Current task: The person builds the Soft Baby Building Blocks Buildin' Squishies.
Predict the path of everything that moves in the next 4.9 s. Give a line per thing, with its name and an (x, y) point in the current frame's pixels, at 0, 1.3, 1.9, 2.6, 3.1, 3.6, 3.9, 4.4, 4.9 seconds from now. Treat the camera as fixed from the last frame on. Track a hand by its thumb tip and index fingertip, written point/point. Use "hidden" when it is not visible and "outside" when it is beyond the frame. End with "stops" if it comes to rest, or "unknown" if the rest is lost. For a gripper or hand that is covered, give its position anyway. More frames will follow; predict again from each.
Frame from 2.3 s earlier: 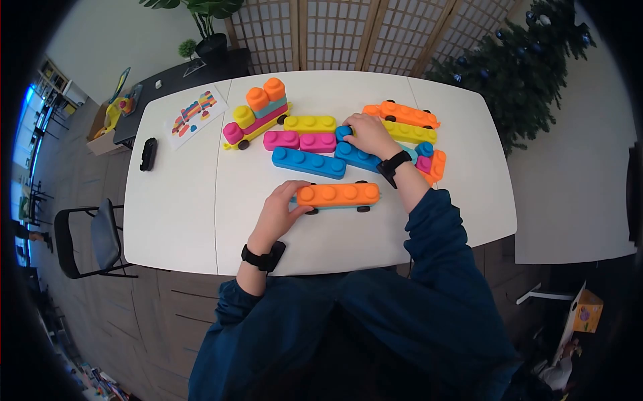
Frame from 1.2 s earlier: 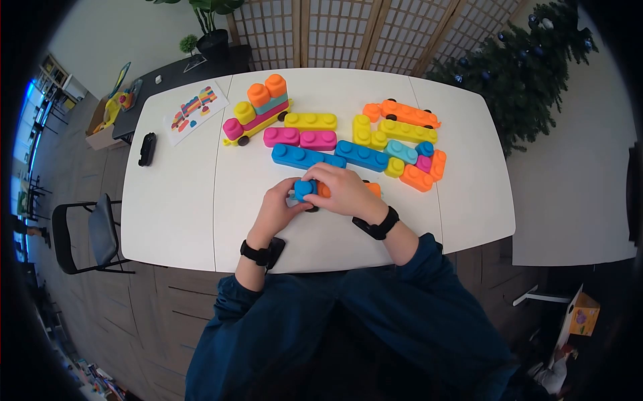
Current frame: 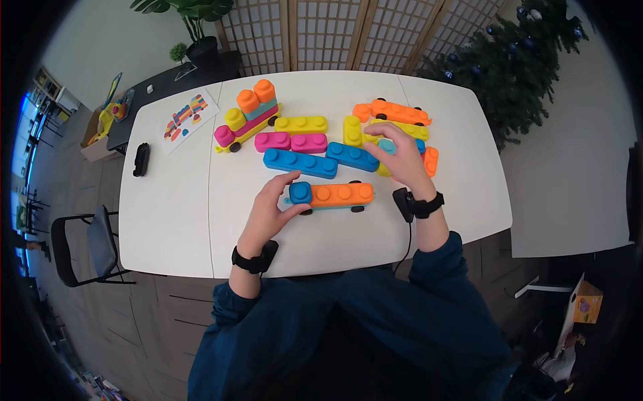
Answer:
yellow three-stud block: (300, 124) (349, 157) (342, 189) (341, 191) (342, 189) (345, 191) (345, 190) (347, 190) (343, 198)
pink two-stud block: (272, 141) (272, 141) (272, 141) (272, 141) (272, 141) (275, 138) (297, 165) (313, 189) (309, 189)
left hand: (307, 202)/(299, 172) (307, 201)/(302, 181) (306, 200)/(301, 180) (314, 203)/(314, 181) (291, 173)/(292, 157) (262, 137)/(267, 127) (280, 167)/(286, 151) (301, 195)/(307, 179) (304, 201)/(297, 173)
right hand: (361, 148)/(364, 133) (376, 161)/(376, 146) (369, 193)/(368, 177) (365, 195)/(365, 178) (365, 195)/(366, 178) (364, 195)/(365, 177) (364, 195)/(364, 178) (363, 196)/(363, 178) (362, 178)/(361, 157)

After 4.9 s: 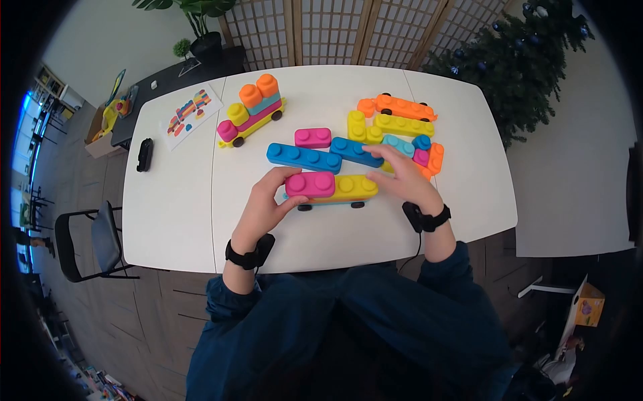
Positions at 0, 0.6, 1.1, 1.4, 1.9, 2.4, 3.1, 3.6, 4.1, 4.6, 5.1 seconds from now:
yellow three-stud block: (347, 187) (347, 187) (347, 187) (347, 187) (347, 187) (347, 187) (347, 187) (347, 187) (337, 199) stops
pink two-stud block: (310, 184) (309, 185) (309, 183) (312, 183) (313, 186) (314, 190) stops
pink two-stud block: (312, 137) (312, 138) (362, 150) (362, 182) (360, 182) (359, 183) (357, 190) stops
long blue four-stud block: (303, 157) (303, 157) (303, 157) (303, 157) (303, 157) (304, 158) (315, 148) (333, 176) (334, 180) (334, 185) (333, 180)
right hand: (365, 173)/(364, 152) (325, 137)/(325, 126) (376, 158)/(378, 139) (377, 187)/(377, 168) (371, 188)/(372, 171) (370, 188)/(372, 169) (370, 179)/(379, 142) (369, 186)/(374, 154) (372, 190)/(376, 159) (372, 192)/(375, 163) (368, 187)/(371, 163)

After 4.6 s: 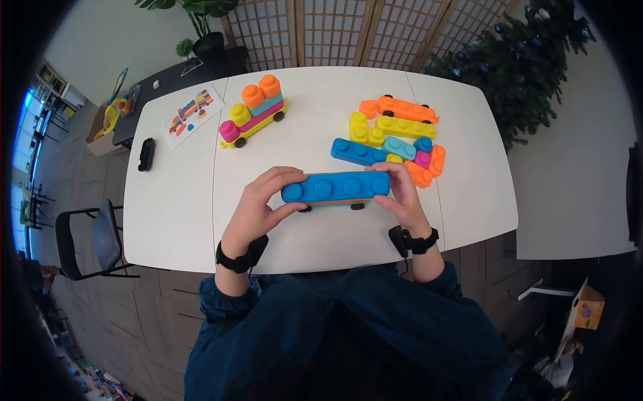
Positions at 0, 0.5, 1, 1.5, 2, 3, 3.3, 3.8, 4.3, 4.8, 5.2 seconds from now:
teal wheeled base with long orange block: (334, 204) (330, 204) (332, 203) (329, 202) (333, 199) (324, 199) (317, 200) (332, 199) (332, 197) (332, 93) (333, 104)
blue one-stud block: hidden hidden hidden hidden hidden hidden hidden hidden hidden (306, 80) (308, 94)
yellow three-stud block: (339, 199) (339, 198) (343, 199) (339, 197) (342, 195) hidden hidden (337, 193) (340, 192) (345, 84) (343, 95)
pink two-stud block: (318, 197) (318, 195) (320, 197) (317, 195) (323, 191) (316, 193) (317, 192) (319, 191) (319, 189) (319, 74) (319, 86)
pink two-stud block: (356, 195) (355, 195) (358, 194) (354, 193) (359, 189) hidden hidden (357, 188) (358, 187) (360, 79) (356, 88)
long blue four-stud block: (336, 186) (334, 181) (335, 181) (330, 180) (336, 174) (323, 172) (323, 174) (339, 173) (341, 171) (345, 62) (339, 72)
orange one-stud block: (368, 108) (368, 108) (368, 108) (368, 108) (368, 109) (300, 167) (298, 171) (297, 170) (296, 166) (307, 45) (306, 62)
left hand: (306, 203)/(304, 174) (304, 194)/(302, 164) (307, 197)/(301, 163) (300, 193)/(294, 163) (310, 187)/(299, 155) (309, 186)/(299, 156) (309, 186)/(299, 156) (307, 187)/(294, 151) (303, 181)/(291, 145) (312, 59)/(306, 28) (311, 71)/(305, 48)
right hand: (373, 194)/(377, 165) (370, 189)/(373, 164) (404, 168)/(406, 148) (451, 150)/(452, 144) (373, 105)/(371, 97) (301, 176)/(299, 150) (300, 180)/(297, 157) (382, 186)/(389, 149) (366, 192)/(369, 171) (361, 96)/(365, 79) (360, 103)/(361, 88)

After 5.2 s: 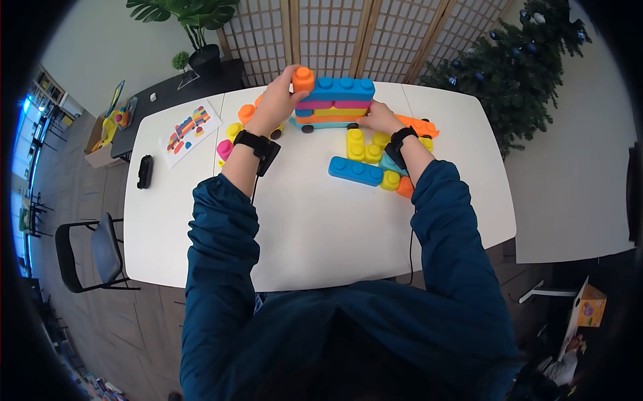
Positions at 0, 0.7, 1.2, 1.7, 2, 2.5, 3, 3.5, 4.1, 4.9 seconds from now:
orange wheeled base: (415, 126) (415, 126) (412, 126) (426, 137) (352, 216) (333, 229) (341, 223) (342, 221) (337, 231) (341, 233)
blue three-stud block: (357, 171) (357, 171) (357, 171) (357, 171) (357, 171) (357, 171) (357, 173) (360, 168) (331, 210) (331, 209)
left hand: (307, 89)/(301, 65) (299, 90)/(287, 59) (280, 190)/(271, 169) (276, 205)/(268, 187) (300, 225)/(288, 186) (311, 230)/(308, 197) (317, 220)/(314, 192) (315, 221)/(308, 184) (310, 215)/(310, 189) (316, 216)/(315, 192)
right hand: (356, 119)/(358, 103) (365, 111)/(370, 95) (406, 128)/(408, 115) (426, 140)/(425, 114) (362, 209)/(354, 187) (337, 223)/(326, 204) (374, 177)/(379, 162) (377, 172)/(383, 159) (352, 207)/(356, 194) (355, 204)/(359, 190)

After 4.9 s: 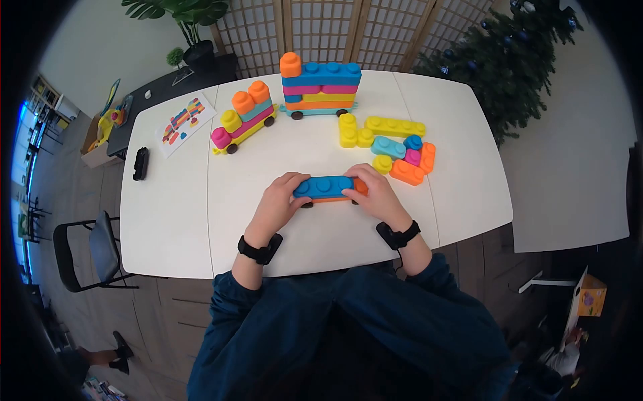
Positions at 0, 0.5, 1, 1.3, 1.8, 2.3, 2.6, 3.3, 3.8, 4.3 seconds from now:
orange wheeled base: (331, 198) (332, 197) (331, 198) (330, 197) (331, 197) (330, 197) (331, 197) (331, 197) (317, 199) hidden
blue three-stud block: (323, 186) (324, 185) (323, 185) (323, 184) (322, 185) (321, 185) (322, 185) (322, 185) (312, 196) (336, 187)
yellow one-stud block: (382, 163) (382, 164) (363, 183) stops
orange two-stud block: (407, 172) (407, 172) (407, 172) (407, 172) (407, 172) (404, 170) (403, 172) (396, 167) (311, 183) (312, 181)
left hand: (309, 199)/(308, 174) (308, 198)/(307, 175) (306, 197)/(306, 175) (308, 197)/(306, 175) (307, 197)/(306, 175) (302, 197)/(298, 171) (301, 197)/(298, 173) (302, 197)/(299, 173) (303, 195)/(294, 172) (312, 195)/(306, 165)
right hand: (348, 186)/(351, 172) (382, 166)/(386, 153) (363, 186)/(366, 174) (361, 187)/(365, 174) (361, 187)/(366, 174) (403, 170)/(409, 157) (410, 175)/(411, 165) (399, 177)/(402, 159) (317, 193)/(310, 170) (317, 195)/(309, 170)

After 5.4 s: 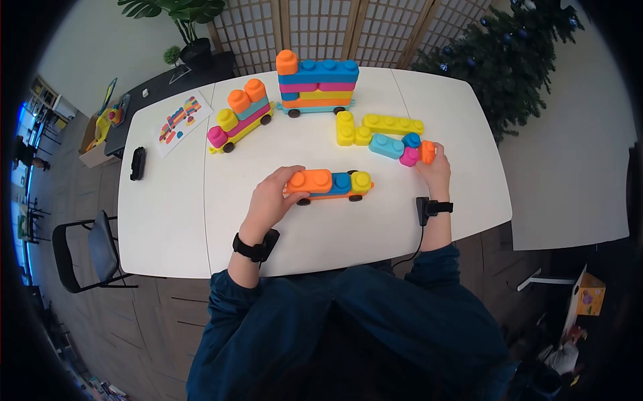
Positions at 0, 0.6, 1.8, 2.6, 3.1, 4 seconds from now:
blue three-stud block: (337, 185) (332, 189) (321, 193) stops
orange two-stud block: (428, 151) (357, 174) (348, 177) (341, 177) stops
yellow two-stud block: (346, 128) (346, 128) (346, 128) (343, 128) (311, 158) (307, 174)
left hand: (307, 192)/(302, 166) (306, 191)/(301, 165) (306, 186)/(302, 165) (305, 182)/(301, 162) (282, 165)/(275, 133) (295, 181)/(292, 159)
right hand: (418, 158)/(432, 141) (374, 183)/(359, 160) (349, 189)/(345, 165) (344, 137)/(349, 124) (330, 159)/(323, 144) (327, 175)/(313, 159)

